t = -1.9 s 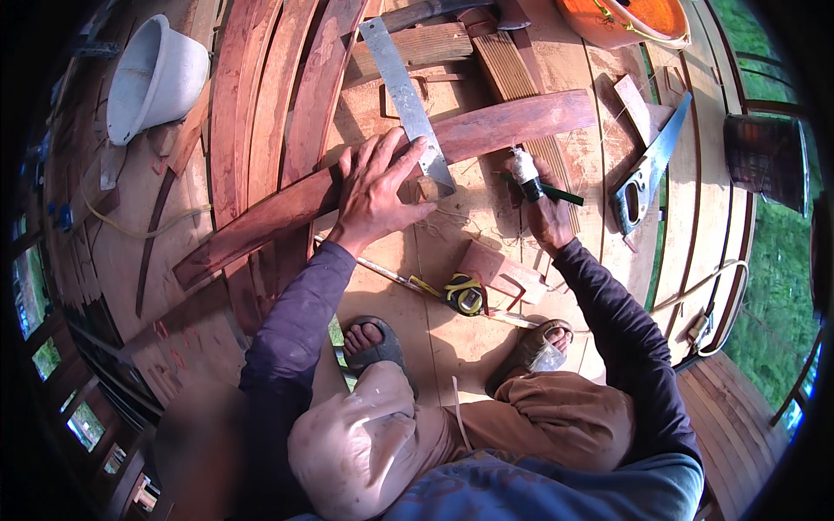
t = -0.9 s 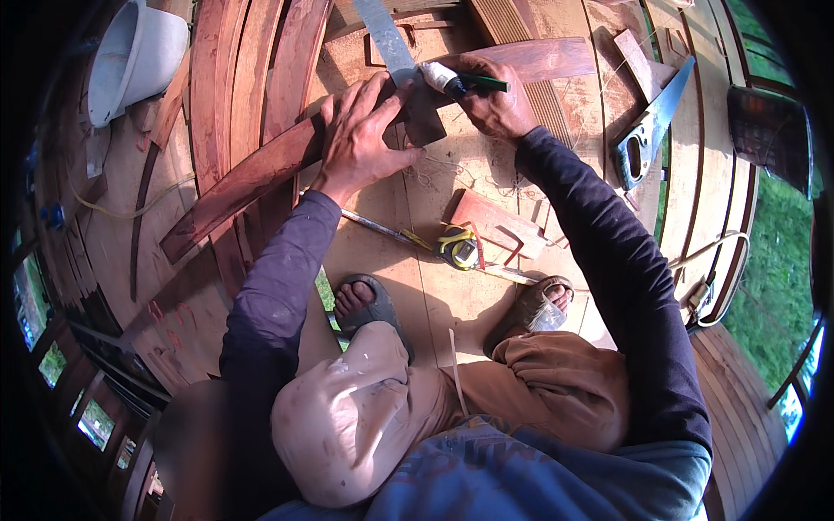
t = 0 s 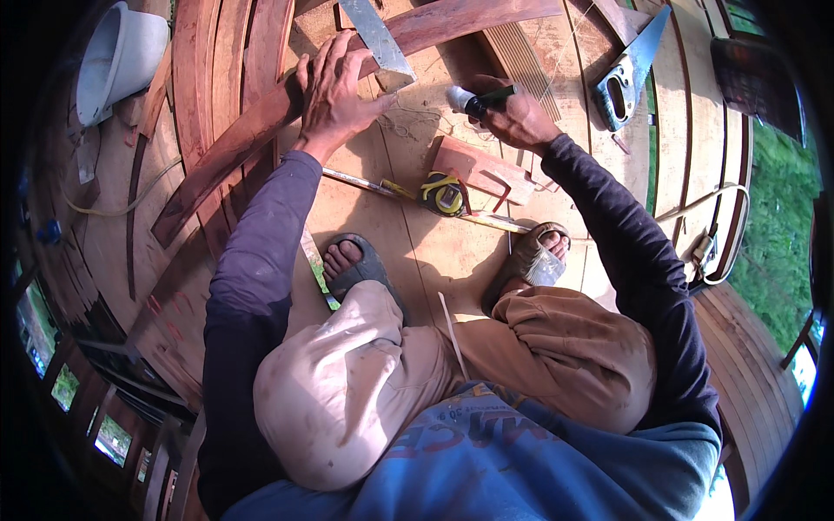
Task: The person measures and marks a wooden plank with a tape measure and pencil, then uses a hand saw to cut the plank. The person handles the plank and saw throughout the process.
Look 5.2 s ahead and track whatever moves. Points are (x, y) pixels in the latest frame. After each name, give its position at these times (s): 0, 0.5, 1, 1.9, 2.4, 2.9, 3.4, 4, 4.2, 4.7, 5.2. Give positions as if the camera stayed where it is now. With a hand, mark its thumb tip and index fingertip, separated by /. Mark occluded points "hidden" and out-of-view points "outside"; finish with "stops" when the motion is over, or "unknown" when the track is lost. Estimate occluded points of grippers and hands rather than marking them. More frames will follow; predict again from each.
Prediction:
long reddish-brown plank: (332, 76) (317, 71) (351, 55) (273, 113) (237, 144) (237, 143) (252, 129) (301, 92) (315, 78) (392, 41) (411, 16)
metal try square: (375, 36) (332, 23) (384, 55) (261, 12) stops
green carpenter pencil: (493, 96) (519, 72) outside hidden hidden hidden hidden hidden hidden hidden hidden
hand saw: (633, 65) (633, 65) (633, 65) (633, 65) (633, 65) (633, 65) (633, 65) (633, 65) (633, 65) (633, 65) (651, 57)
left hand: (390, 94)/(374, 48) (337, 89)/(323, 59) (372, 136)/(359, 93) (286, 105)/(250, 80) (156, 241)/(171, 234) (166, 228)/(171, 225) (168, 228)/(172, 225) (275, 115)/(256, 78) (363, 82)/(348, 31) (389, 48)/(385, 26) (448, 35)/outside
right hand: (473, 110)/(462, 92) (496, 80)/(486, 62) outside (417, 67)/(389, 8) (414, 58)/(387, 19) (410, 55)/(382, 23) (409, 58)/(383, 23) (406, 62)/(384, 23) (405, 61)/(384, 21) (443, 50)/outside (591, 86)/(600, 76)

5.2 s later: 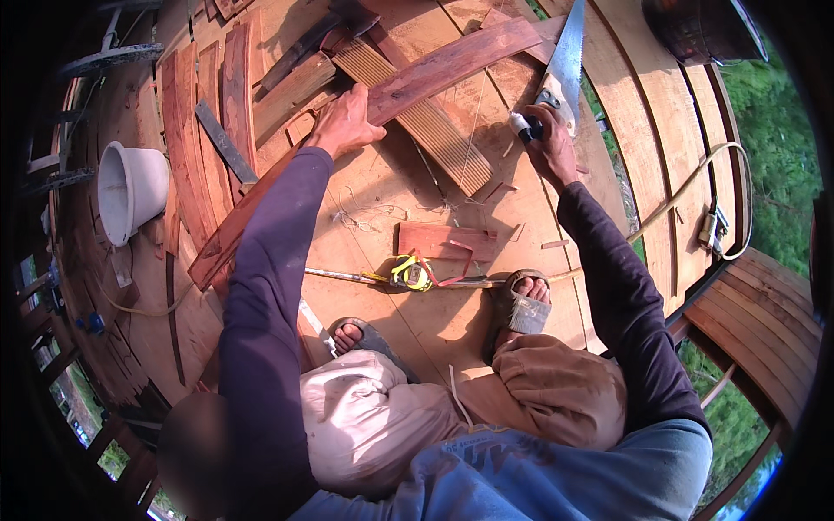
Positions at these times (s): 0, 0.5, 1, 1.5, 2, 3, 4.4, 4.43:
long reddish-brown plank: (352, 117) (354, 113) (359, 118) (360, 132) (360, 132) (353, 127) (365, 131) (365, 132)
hand saw: (563, 68) (562, 75) (602, 89) (639, 223) (622, 249) (509, 116) (458, 107) (458, 108)
hammer: (302, 49) (302, 49) (302, 49) (325, 28) (286, 19) (272, 48) stops
left hand: (379, 130)/(358, 97) (389, 123)/(370, 55) (400, 89)/(362, 63) (316, 48)/(302, 34) (283, 42)/(270, 33) (392, 78)/(367, 77) (395, 84)/(354, 68) (395, 83)/(354, 68)
right hand: (519, 125)/(527, 110) (529, 141)/(542, 106) (605, 123)/(618, 124) (650, 304)/(663, 288) (631, 339)/(643, 318) (558, 259)/(577, 206) (519, 195)/(524, 151) (520, 194)/(524, 150)

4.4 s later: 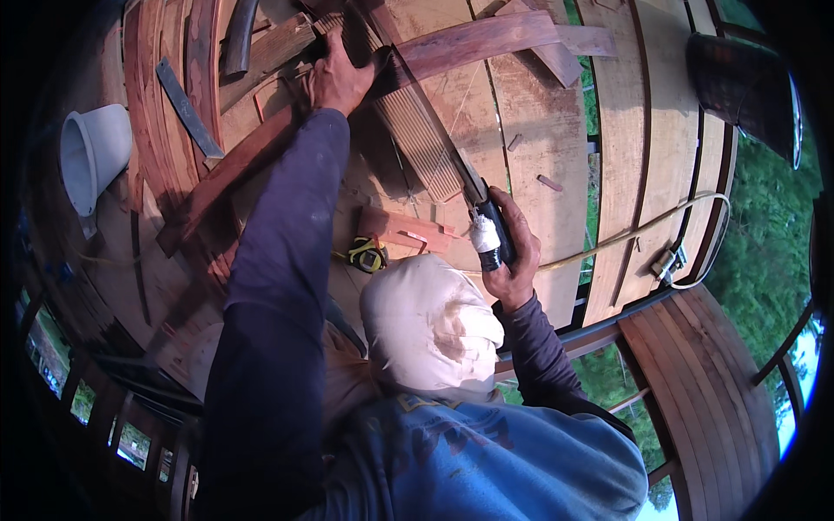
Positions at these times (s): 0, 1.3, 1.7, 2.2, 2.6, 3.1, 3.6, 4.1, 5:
hand saw: (440, 137) (439, 123) (437, 117) (430, 94) (438, 112) (430, 95) stops
right hand: (480, 232)/(498, 189) (471, 205)/(491, 164) (476, 199)/(492, 158) (468, 174)/(478, 129) (484, 190)/(487, 143) (469, 176)/(475, 128) (465, 177)/(471, 132) (466, 175)/(473, 129) (470, 177)/(477, 135)

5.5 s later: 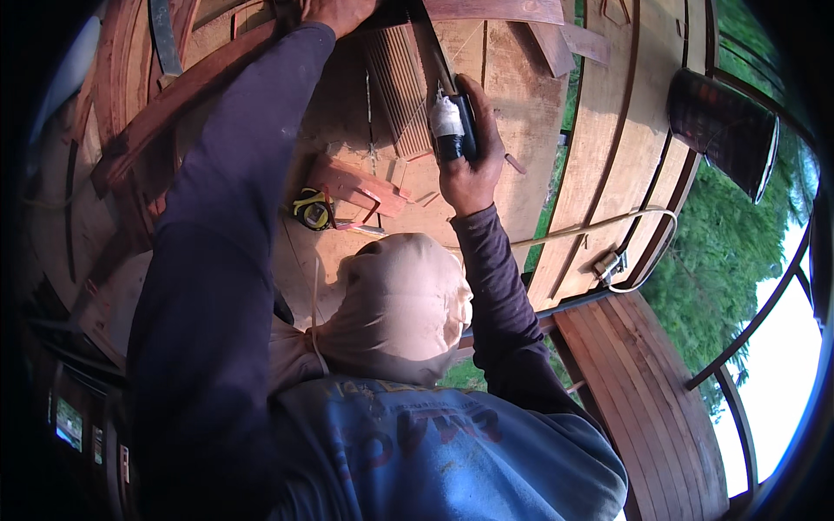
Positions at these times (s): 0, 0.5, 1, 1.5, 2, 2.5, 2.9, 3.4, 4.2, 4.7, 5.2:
hand saw: (433, 52) (430, 46) (430, 53) (436, 74) (443, 101) (450, 121) (439, 70) (445, 95) (428, 39) (424, 32) (426, 42)
right hand: (453, 142)/(472, 100) (449, 128)/(469, 88) (457, 149)/(473, 104) (472, 179)/(485, 125) (465, 197)/(489, 151) (477, 212)/(493, 163) (459, 162)/(480, 114) (471, 190)/(486, 143) (448, 126)/(468, 86) (445, 118)/(465, 74) (446, 126)/(466, 77)

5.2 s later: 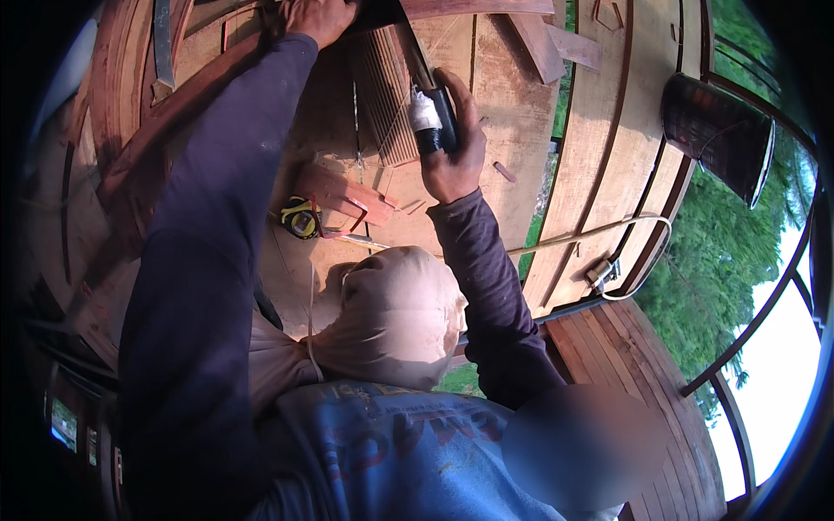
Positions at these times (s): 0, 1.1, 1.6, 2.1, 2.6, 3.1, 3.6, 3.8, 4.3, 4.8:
long reddish-brown plank: (306, 31) (310, 18) (286, 36) (309, 14) (313, 7) (266, 39) (251, 46) (251, 49) (251, 46) (258, 36)
hand saw: (413, 49) (525, 166) (485, 136) stops
left hand: outside outside (274, 64)/(273, 6) (275, 51)/(282, 7) (264, 49)/(269, 5) (245, 76)/(242, 26) (241, 85)/(232, 35) (242, 83)/(231, 40) (245, 85)/(234, 40) (235, 79)/(238, 47)
right hand: (429, 134)/(450, 85) (481, 235)/(513, 225) (396, 191)/(432, 166) (416, 209)/(426, 189) (337, 173)/(347, 155) (356, 180)/(366, 164) stops

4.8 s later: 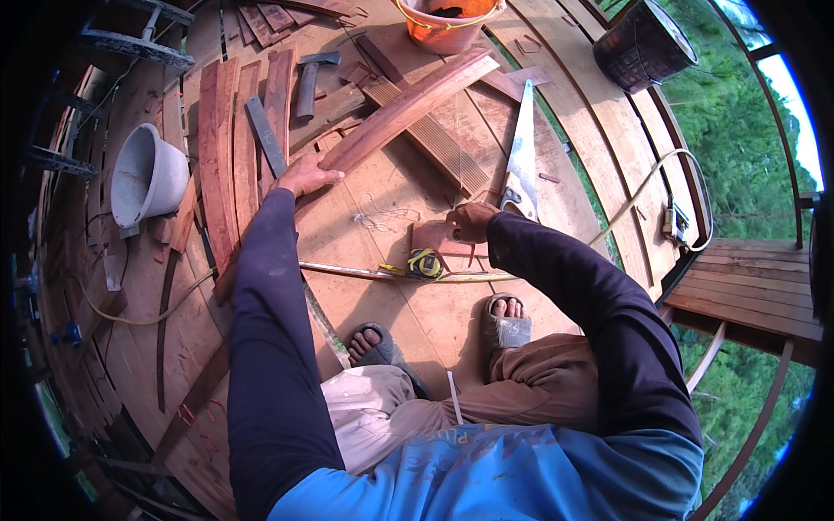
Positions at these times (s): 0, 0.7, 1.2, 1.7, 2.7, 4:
long reddish-brown plank: (341, 151) (329, 136) (324, 139) (315, 141) stops
long brown plank: (210, 176) (210, 176) (210, 176) (210, 176) (203, 184) (204, 158)
left hand: (339, 176)/(331, 159) (294, 149)/(284, 139) (305, 191)/(296, 171) (228, 275)/(217, 280) (218, 309)/(198, 303) (273, 285)/(255, 261)
right hand: (453, 237)/(452, 224) (455, 237)/(452, 225) (459, 232)/(451, 222) (457, 230)/(449, 221) (449, 229)/(449, 221) (426, 229)/(429, 220)

